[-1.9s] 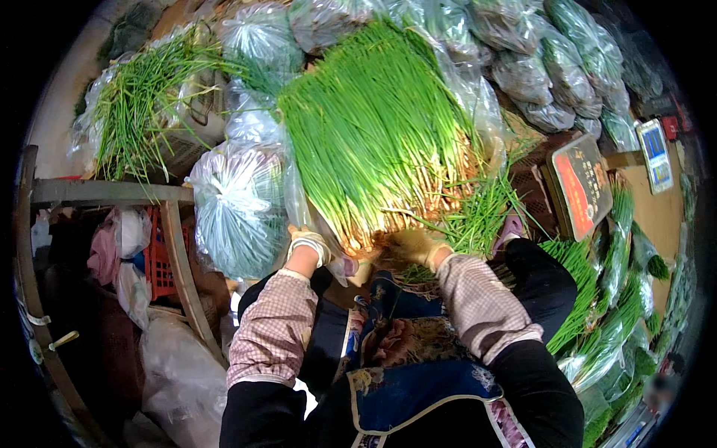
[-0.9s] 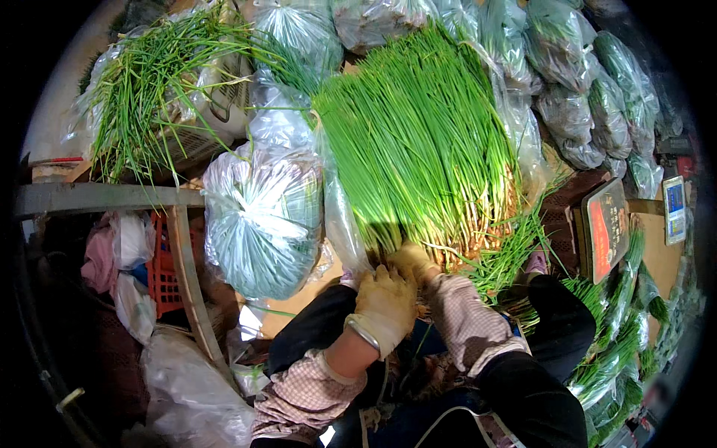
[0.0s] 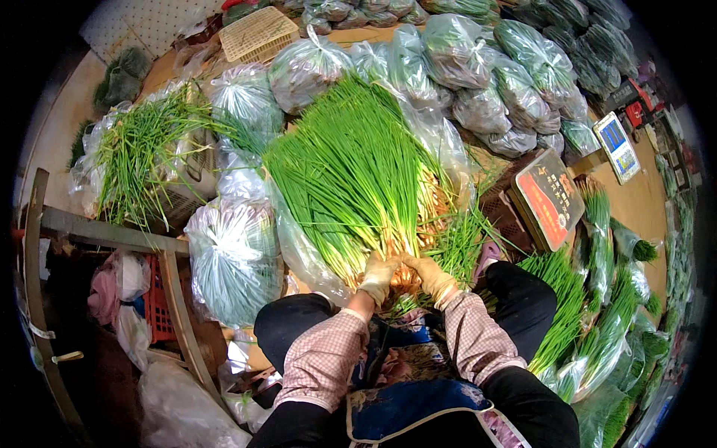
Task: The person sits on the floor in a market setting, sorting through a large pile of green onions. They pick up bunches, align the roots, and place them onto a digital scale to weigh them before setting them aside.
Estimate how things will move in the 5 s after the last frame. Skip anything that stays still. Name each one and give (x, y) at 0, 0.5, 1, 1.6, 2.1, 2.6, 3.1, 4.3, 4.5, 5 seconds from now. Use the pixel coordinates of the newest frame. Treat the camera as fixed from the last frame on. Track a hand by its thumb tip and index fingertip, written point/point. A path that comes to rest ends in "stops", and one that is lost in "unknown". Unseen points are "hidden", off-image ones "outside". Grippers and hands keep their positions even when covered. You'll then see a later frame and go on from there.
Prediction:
bunch of green onions: (392, 202) (393, 206) (398, 202) (400, 216) (398, 237) (392, 236) (390, 232) (413, 244) (413, 243) (407, 238)
single green onion leaf: hidden hidden hidden hidden (417, 301) (402, 286) (515, 253) hidden hidden hidden
left hand: (402, 254)/(374, 251) (389, 251)/(376, 237) (409, 270)/(427, 264) (422, 300)/(407, 282) (407, 301)/(407, 284) (412, 300)/(405, 285) (408, 295)/(406, 280) (425, 300)/(427, 296) (422, 298)/(422, 291) (409, 307)/(413, 287)
right hand: (403, 260)/(402, 255) (414, 252)/(417, 245) (435, 282)/(414, 285) (407, 277)/(409, 267) (442, 307)/(432, 305) (410, 295)/(412, 299) (546, 263)/(532, 270) (426, 271)/(425, 270) (424, 273)/(432, 267) (410, 276)/(418, 278)

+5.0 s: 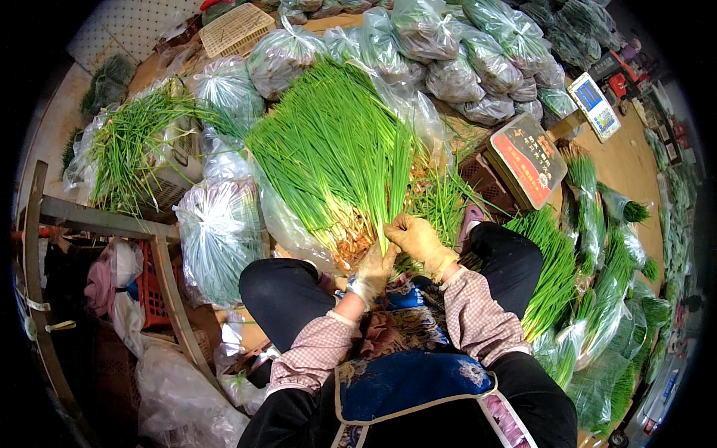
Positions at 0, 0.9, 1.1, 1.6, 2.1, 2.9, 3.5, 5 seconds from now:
bunch of green onions: (383, 196) (382, 198) (380, 198) (382, 197) (385, 195) (385, 194) (418, 196) (421, 181)
left hand: (390, 265)/(393, 243) (393, 252)/(376, 226) (393, 254)/(370, 226) (387, 252)/(386, 240) (393, 247)/(390, 235) (382, 238)/(388, 231) (399, 258)/(400, 249) (406, 249)/(406, 246)
right hand: (387, 229)/(396, 233) (400, 225)/(397, 226) (397, 217)/(404, 218) (373, 248)/(380, 245) (408, 210)/(405, 213) (400, 236)/(394, 242) (432, 163)/(431, 158) (411, 205)/(418, 205)

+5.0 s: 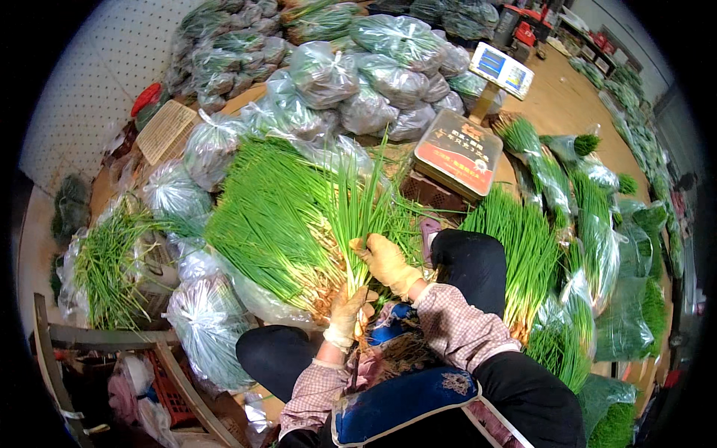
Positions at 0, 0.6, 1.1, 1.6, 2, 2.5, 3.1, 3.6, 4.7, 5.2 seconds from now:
bunch of green onions: (354, 224) (343, 234) (370, 226) (347, 212) (366, 219) (376, 221) (382, 223) (393, 230) stops
left hand: (363, 288)/(363, 285) (352, 294)/(355, 291) (373, 294)/(361, 278) (373, 274)/(358, 254) (374, 281)/(365, 270) (383, 294)/(373, 277) (386, 300)/(377, 282) (388, 308)/(381, 291) (388, 310)/(383, 293) (383, 306)/(376, 291)
right hand: (353, 249)/(361, 246) (396, 229)/(396, 242) (366, 259)/(353, 256) (350, 260)/(350, 268) (409, 192)/(399, 194) (398, 163)/(381, 146) (413, 143)/(418, 139) (419, 145)/(409, 130) (448, 147)/(433, 133) (465, 115)/(461, 113)

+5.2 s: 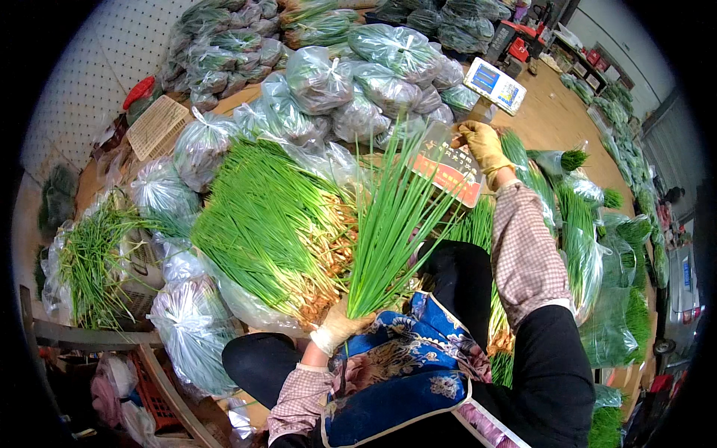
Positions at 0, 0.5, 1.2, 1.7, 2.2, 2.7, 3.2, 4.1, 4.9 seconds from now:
bunch of green onions: (383, 241) (398, 247) (399, 248) (380, 244) (371, 244) (371, 243) (370, 243) (364, 249) (358, 242)
right hand: (459, 130)/(455, 128) (438, 137)/(424, 128) (435, 162)/(432, 154) (460, 148)/(445, 126) (449, 140)/(446, 143) (412, 152)/(416, 146) (409, 177)/(404, 169) (381, 198)/(377, 191) (439, 161)/(419, 123)

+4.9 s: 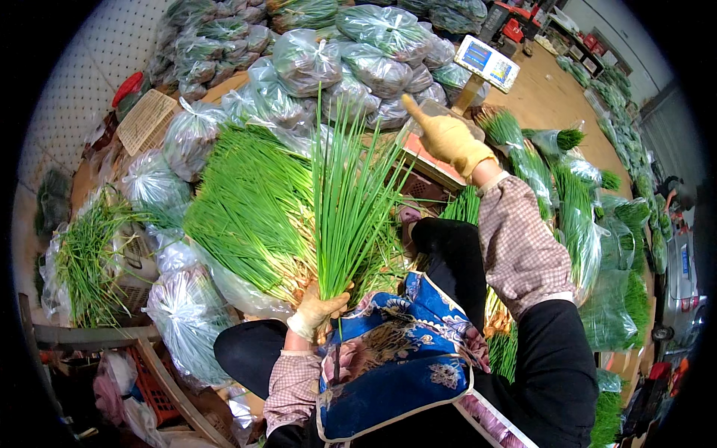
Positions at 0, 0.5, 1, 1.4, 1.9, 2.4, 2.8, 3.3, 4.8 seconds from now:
bunch of green onions: (346, 222) (346, 225) (346, 222) (331, 219) (380, 179) (499, 259) hidden hidden hidden
left hand: (349, 295)/(348, 285) (348, 299)/(348, 290) (347, 297)/(349, 287) (339, 287)/(341, 278) (362, 206)/(371, 199) (332, 270)/(336, 267) (246, 262)/(243, 260) (224, 269)/(213, 265) (316, 279)/(323, 272)
right hand: (428, 135)/(405, 98) (427, 122)/(431, 123) (419, 169)/(408, 134) (429, 136)/(439, 132) (388, 222)/(387, 190) (498, 300)/(515, 288) (424, 191)/(420, 179) (319, 281)/(336, 274) (315, 256)/(314, 241)

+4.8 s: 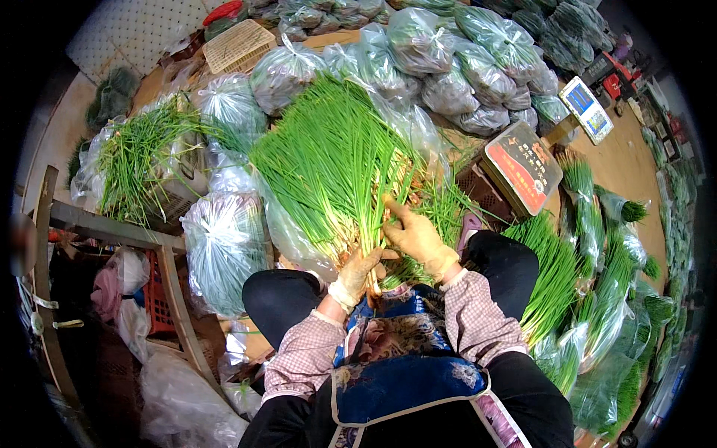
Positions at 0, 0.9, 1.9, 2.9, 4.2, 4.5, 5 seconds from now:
bunch of green onions: (371, 211) (381, 211) (390, 207) (384, 216) (363, 215) (345, 207) (366, 197)
single green onion stalk: hidden hidden hidden hidden (368, 254) (390, 245) (464, 244)
left hand: (380, 249)/(387, 244) (381, 245)/(391, 247) (385, 247)/(389, 248) (375, 244)/(384, 243) (362, 240)/(369, 237) (343, 231)/(354, 238) (368, 236)/(353, 213)
right hand: (387, 226)/(390, 211) (391, 236)/(392, 241) (396, 213)/(397, 219) (381, 287)/(383, 297) (370, 277)/(365, 266) (410, 258)/(399, 262) (432, 271)/(439, 262)

